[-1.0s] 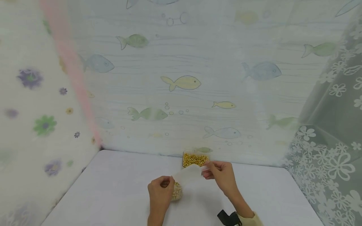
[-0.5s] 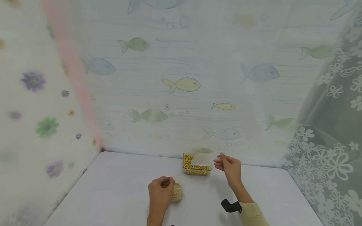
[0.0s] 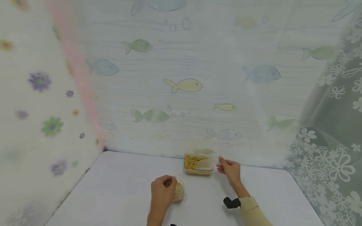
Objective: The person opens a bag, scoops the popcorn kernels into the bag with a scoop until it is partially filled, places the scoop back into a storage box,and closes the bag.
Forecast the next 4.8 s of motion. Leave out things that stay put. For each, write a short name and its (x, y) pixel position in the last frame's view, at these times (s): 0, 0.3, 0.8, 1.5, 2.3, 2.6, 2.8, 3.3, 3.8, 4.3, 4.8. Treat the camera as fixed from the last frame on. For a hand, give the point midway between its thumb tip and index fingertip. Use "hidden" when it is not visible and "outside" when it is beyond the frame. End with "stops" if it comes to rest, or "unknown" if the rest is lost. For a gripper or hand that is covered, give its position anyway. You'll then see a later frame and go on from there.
clear zip bag of popcorn kernels: (178, 190) (178, 190) (177, 190) (182, 185) (187, 180) (190, 176) stops
left hand: (174, 179) (173, 179) (175, 181) (175, 173) (180, 167) (181, 166) stops
right hand: (218, 158) (225, 158) (192, 179) (190, 171) (198, 170) stops

